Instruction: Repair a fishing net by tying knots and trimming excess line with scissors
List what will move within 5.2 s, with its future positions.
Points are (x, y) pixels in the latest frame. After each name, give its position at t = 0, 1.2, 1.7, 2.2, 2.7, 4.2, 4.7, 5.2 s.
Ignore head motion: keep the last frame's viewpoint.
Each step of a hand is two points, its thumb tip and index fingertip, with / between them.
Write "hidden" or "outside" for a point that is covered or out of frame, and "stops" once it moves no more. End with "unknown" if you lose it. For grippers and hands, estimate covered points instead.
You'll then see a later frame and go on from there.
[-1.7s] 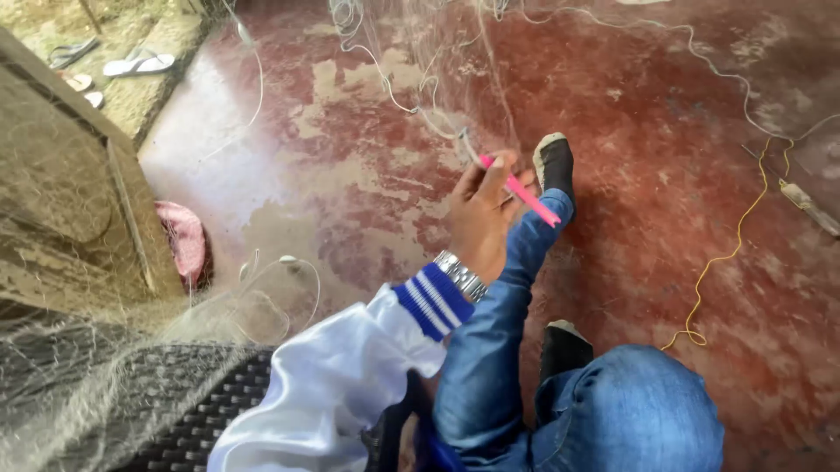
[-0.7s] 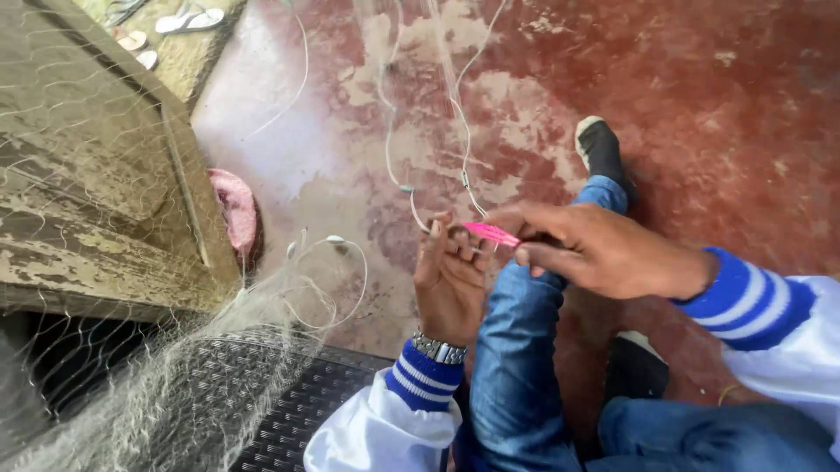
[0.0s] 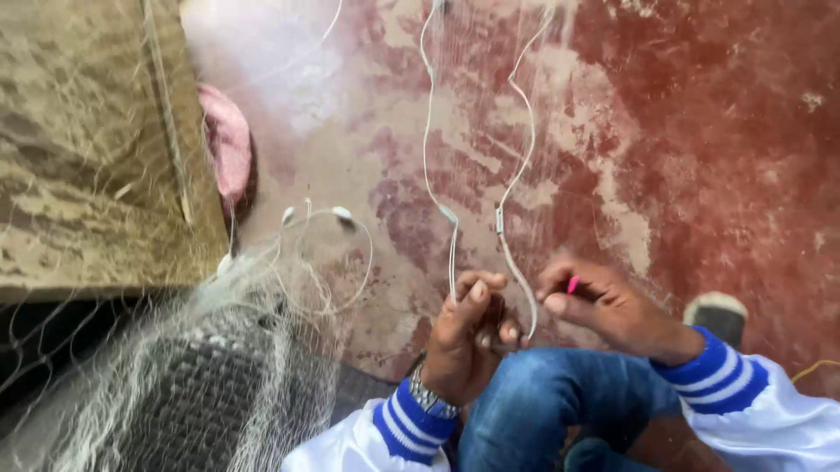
pink netting needle: (574, 285) (636, 330) (640, 325) (804, 254) hidden (649, 240) (647, 262) (639, 260)
fishing net with weighted white cord: (479, 203) (527, 184) (593, 185) (543, 163) (507, 175) (543, 169) (527, 169) (539, 180)
left hand: (481, 292)/(502, 285) (517, 263)/(524, 254) (522, 243)/(533, 243) (508, 236)/(520, 233) (532, 237)/(522, 234) (570, 253)/(546, 249) (541, 244)/(522, 239) (531, 243)/(520, 236)
right hand: (556, 306)/(542, 304) (608, 345)/(601, 344) (628, 329)/(624, 326) (759, 269)/(721, 232) unknown

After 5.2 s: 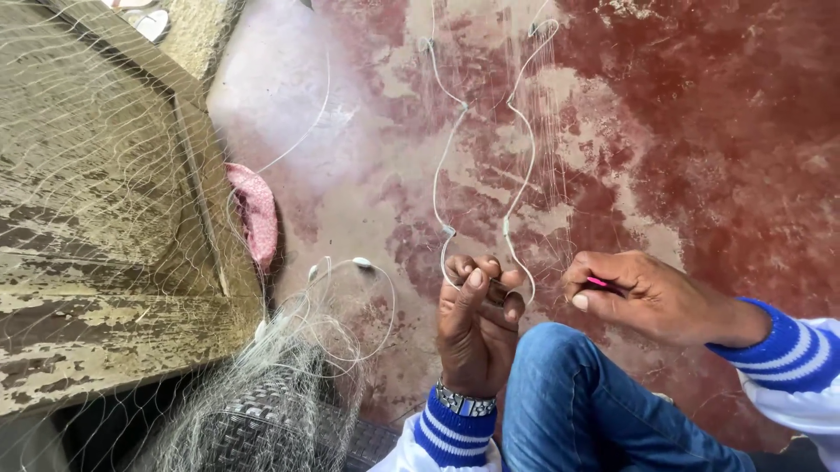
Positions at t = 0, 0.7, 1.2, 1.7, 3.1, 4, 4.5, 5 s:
pink netting needle: (597, 281) (646, 381) (662, 291) (564, 360) hidden (659, 228) (662, 234) (597, 332)
fishing net with weighted white cord: (486, 210) (444, 205) (437, 208) (422, 215) (437, 210) (430, 208) (416, 214) (406, 218)
left hand: (476, 279)/(468, 271) (477, 290)/(459, 280) (478, 290)/(456, 276) (514, 287)/(482, 298) (506, 291)/(491, 298) (529, 289)/(492, 301) (514, 272)/(478, 289) (493, 251)/(460, 278)
right hand: (582, 303)/(575, 307) (608, 376)/(598, 374) (627, 308)/(611, 306) (549, 367)/(515, 354) (718, 301)/(686, 274) (621, 253)/(582, 243) (623, 268)/(594, 267) (562, 361)/(531, 342)

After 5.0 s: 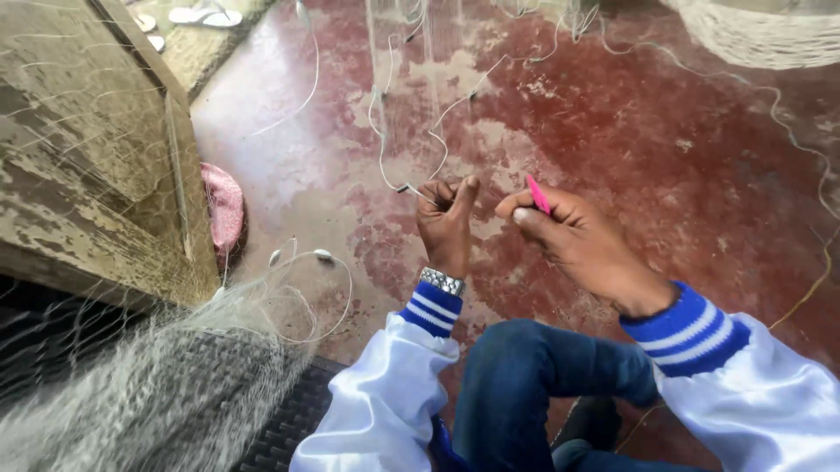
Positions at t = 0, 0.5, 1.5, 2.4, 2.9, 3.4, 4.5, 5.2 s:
pink netting needle: (538, 195) (554, 212) (595, 218) (530, 233) (516, 259) (534, 285) (479, 205) (469, 219)
fishing net with weighted white cord: (413, 157) (426, 146) (458, 153) (456, 166) (445, 173) (423, 165) stops
left hand: (470, 182)/(446, 204) (473, 178)/(447, 201) (492, 200)/(466, 211) (458, 207)/(459, 211) (441, 203)/(448, 203) (471, 210)/(450, 203) (456, 202)/(444, 209) (466, 208)/(454, 210)
right hand: (520, 220)/(500, 214) (533, 233)/(511, 222) (563, 231)/(554, 225) (536, 228)/(532, 226) (526, 253)/(519, 253) (527, 291)/(497, 288) (495, 212)/(487, 194) (466, 227)/(462, 213)

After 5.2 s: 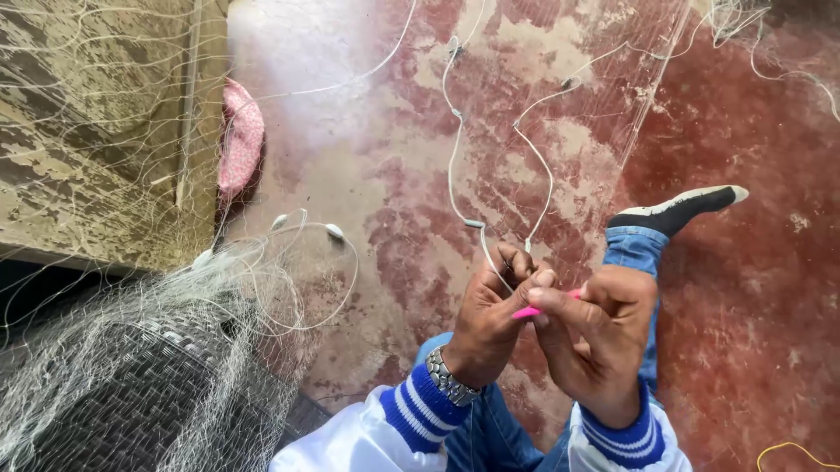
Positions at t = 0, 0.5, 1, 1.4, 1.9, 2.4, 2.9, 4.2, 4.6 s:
pink netting needle: (545, 305) (682, 319) (656, 364) (686, 401) (645, 300) (594, 242) (603, 230) (570, 295) (542, 334)
left hand: (544, 284)/(525, 277) (545, 289)/(517, 275) (535, 286)/(509, 273) (542, 287)/(511, 274) (536, 278)/(507, 266) stops
right hand: (535, 312)/(538, 296) (658, 325)/(666, 298) (621, 366)/(600, 362) (634, 398)/(611, 384) (636, 316)/(630, 277) (612, 256)/(610, 232) (613, 242)/(624, 220) (575, 313)/(571, 302) (553, 342)/(537, 335)

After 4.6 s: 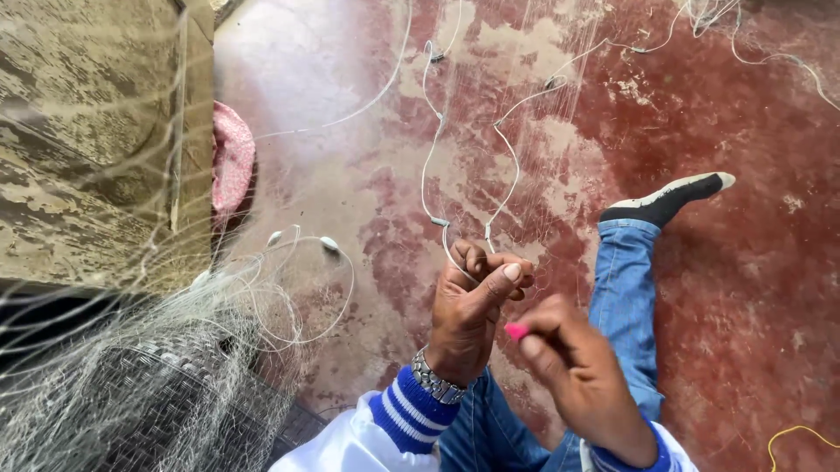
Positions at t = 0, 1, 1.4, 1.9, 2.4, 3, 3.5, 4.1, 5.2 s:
pink netting needle: (517, 332) (563, 294) (668, 429) (688, 450) (707, 471) (535, 257) (525, 259) (483, 277) hidden
fishing net with weighted white cord: (469, 203) (470, 201) (462, 201) (455, 202) (459, 205) (449, 206) (455, 202) (451, 205) (445, 205)
left hand: (510, 275)/(477, 269) (524, 285)/(485, 270) (513, 276)/(476, 268) (504, 271)/(463, 268) (516, 282)/(474, 266) (473, 254)/(458, 267) (481, 250)/(471, 270) (494, 255)/(468, 275) (507, 264)/(461, 267)
right hand: (528, 339)/(513, 333) (555, 300)/(568, 264) (685, 466)/(676, 445) (616, 446)/(652, 457) outside (528, 268)/(521, 250) (519, 262)/(527, 227) (495, 276)/(480, 255) unknown

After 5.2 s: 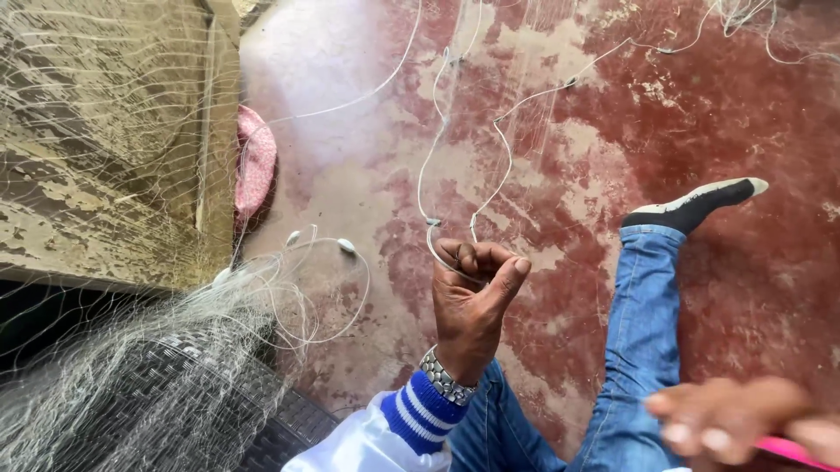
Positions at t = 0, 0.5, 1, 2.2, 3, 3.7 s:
pink netting needle: hidden (546, 291) (549, 274) outside (496, 268) hidden
fishing net with weighted white cord: (458, 201) (476, 202) (477, 201) (490, 203) hidden hidden
left hand: (522, 262)/(475, 264) (515, 273)/(478, 264) (519, 276)/(486, 269) (527, 274)/(479, 270) (614, 370)/(619, 362) outside

